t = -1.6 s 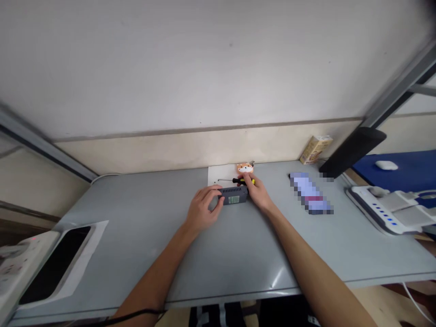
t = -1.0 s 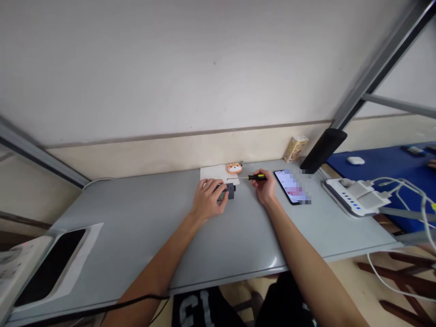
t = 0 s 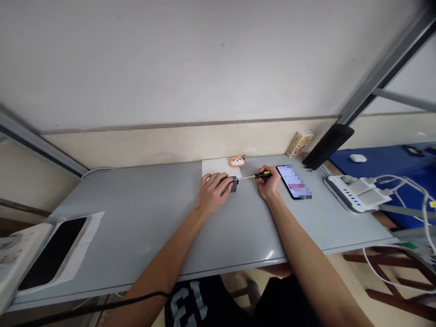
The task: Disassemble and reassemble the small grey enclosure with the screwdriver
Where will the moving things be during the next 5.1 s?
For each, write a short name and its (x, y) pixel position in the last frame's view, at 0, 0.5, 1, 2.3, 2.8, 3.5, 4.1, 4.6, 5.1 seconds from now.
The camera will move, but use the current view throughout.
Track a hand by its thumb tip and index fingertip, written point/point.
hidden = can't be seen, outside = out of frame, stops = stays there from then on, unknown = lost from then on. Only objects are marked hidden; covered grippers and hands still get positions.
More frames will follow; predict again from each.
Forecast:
black and yellow screwdriver: (258, 175) (244, 169) (226, 172) (247, 163) (250, 164) (246, 174) (244, 176) (229, 176) (229, 175)
left hand: (230, 184)/(233, 181) (231, 186)/(236, 183) (231, 191)/(238, 188) (226, 206)/(229, 182) (222, 199)/(225, 179) (208, 176)/(216, 181) (212, 182)/(218, 182) (195, 172)/(205, 172) (222, 189)/(228, 186)
right hand: (266, 166)/(265, 172) (254, 160)/(247, 166) (232, 166)/(229, 171) (257, 158)/(251, 162) (261, 158)/(255, 163) (259, 160)/(251, 171) (254, 162)/(248, 172) (240, 165)/(232, 174) (241, 164)/(232, 173)

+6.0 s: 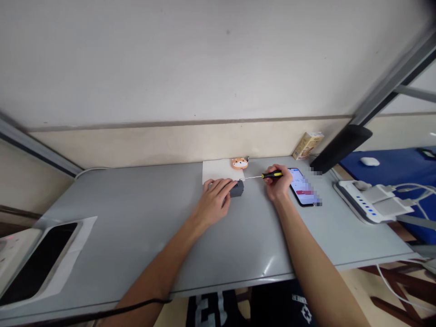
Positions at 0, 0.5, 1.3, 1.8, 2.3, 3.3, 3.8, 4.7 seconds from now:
black and yellow screwdriver: (266, 175) (267, 177) (272, 179) (266, 194) (261, 200) stops
left hand: (227, 193)/(238, 183) (229, 194)/(240, 184) (221, 198)/(231, 185) (222, 191)/(223, 185) (220, 186)/(225, 184) (214, 186)/(222, 188) (215, 186)/(223, 189) (216, 188)/(224, 192)
right hand: (276, 166)/(275, 172) (277, 166)/(276, 173) (285, 166)/(281, 174) (270, 178)/(267, 192) (264, 185)/(262, 200) stops

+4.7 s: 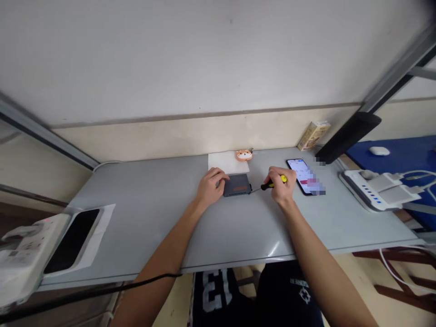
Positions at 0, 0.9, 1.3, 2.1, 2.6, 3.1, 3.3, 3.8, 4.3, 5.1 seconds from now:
black and yellow screwdriver: (265, 186) (244, 194) (248, 190) (244, 193) (255, 182) (262, 175) (264, 174) (263, 174) (259, 166) (254, 176)
small grey enclosure with circuit board: (236, 185) (235, 186) (236, 185) (235, 186) (236, 185) (234, 185) (234, 185) (234, 185) (237, 194) (223, 198)
tiny black screw: hidden hidden hidden hidden (232, 190) (218, 172) (219, 163) (222, 167) stops
left hand: (221, 178)/(229, 181) (220, 178)/(228, 180) (221, 178)/(229, 181) (221, 179)/(229, 182) (236, 189)/(236, 187) (222, 170)/(221, 172) (219, 162)/(218, 164) (215, 169)/(216, 166) (228, 186)/(235, 178) (221, 178)/(232, 181)
right hand: (269, 174)/(266, 187) (250, 179)/(247, 193) (253, 177)/(248, 190) (250, 179)/(245, 193) (266, 169)/(259, 180) (273, 164)/(265, 171) (276, 163)/(268, 169) (276, 163)/(268, 169) (270, 152)/(262, 162) (260, 162)/(256, 174)

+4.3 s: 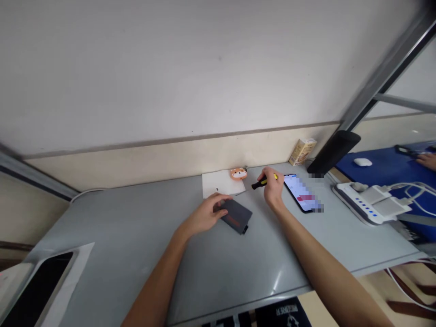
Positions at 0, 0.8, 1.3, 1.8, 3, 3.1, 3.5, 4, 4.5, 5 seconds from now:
black and yellow screwdriver: (257, 185) (253, 197) (253, 199) (252, 197) (254, 199) (252, 203) (246, 211) (256, 197) (255, 188) (258, 185)
small grey enclosure with circuit board: (236, 216) (222, 221) (222, 221) (222, 220) (223, 221) (223, 220) (223, 220) (226, 218) (221, 218) (221, 218)
tiny black screw: hidden hidden hidden hidden (237, 213) (236, 221) (232, 231) (238, 213) (217, 189) (215, 189)
left hand: (226, 209)/(232, 199) (218, 200)/(230, 202) (219, 201)/(230, 203) (220, 201)/(231, 204) (220, 202)/(231, 204) (220, 202)/(231, 204) (220, 202)/(231, 204) (237, 214)/(240, 207) (217, 190)/(218, 191) (213, 192)/(215, 190)
right hand: (266, 171)/(260, 182) (257, 182)/(254, 195) (257, 182)/(255, 196) (258, 181)/(255, 195) (258, 183)/(256, 196) (254, 185)/(253, 200) (246, 191)/(247, 208) (261, 178)/(258, 193) (264, 174)/(258, 184) (269, 172)/(263, 180)

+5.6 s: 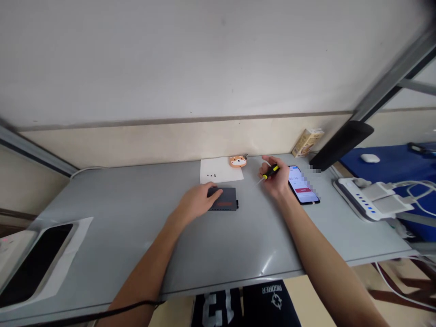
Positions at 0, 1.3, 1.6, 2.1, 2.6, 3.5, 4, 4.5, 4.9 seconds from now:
black and yellow screwdriver: (268, 174) (235, 198) (250, 189) (258, 186) (258, 184) (260, 176) (254, 180) (262, 174) (260, 176)
grey enclosure cover: hidden (231, 194) (244, 191) (256, 189) stops
left hand: (222, 194)/(218, 191) (228, 215)/(230, 186) (224, 211)/(228, 185) (224, 207)/(230, 187) (239, 196)/(237, 192) (208, 177)/(211, 170) (195, 185)/(203, 166) (194, 185)/(200, 164) (194, 181)/(201, 173)
right hand: (272, 156)/(266, 161) (242, 184)/(241, 200) (257, 167)/(255, 185) (266, 164)/(262, 182) (271, 163)/(264, 180) (276, 162)/(268, 169) (270, 164)/(262, 172) (278, 162)/(269, 169) (277, 162)/(268, 170)

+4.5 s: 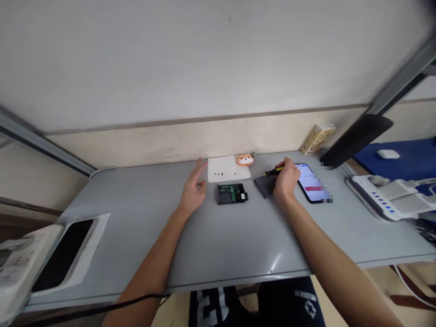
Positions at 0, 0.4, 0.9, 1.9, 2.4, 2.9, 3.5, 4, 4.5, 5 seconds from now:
black and yellow screwdriver: (270, 173) (268, 175) (267, 175) (267, 175) (267, 175) (267, 175) (268, 174) (267, 174) (256, 177) (241, 183)
left hand: (202, 184)/(207, 163) (203, 180)/(208, 172) (217, 185)/(202, 196) (206, 179)/(204, 168) (200, 176)/(198, 163) (200, 177)/(197, 165) (197, 175)/(195, 189) (201, 179)/(197, 192) (217, 188)/(219, 186) (218, 189)/(223, 187)
right hand: (286, 160)/(277, 167) (285, 160)/(276, 168) (283, 160)/(274, 169) (284, 160)/(275, 169) (286, 161)/(276, 169) (285, 161)/(276, 169) (286, 160)/(276, 168) (285, 160)/(277, 168) (271, 160)/(262, 173) (253, 169)/(247, 182)

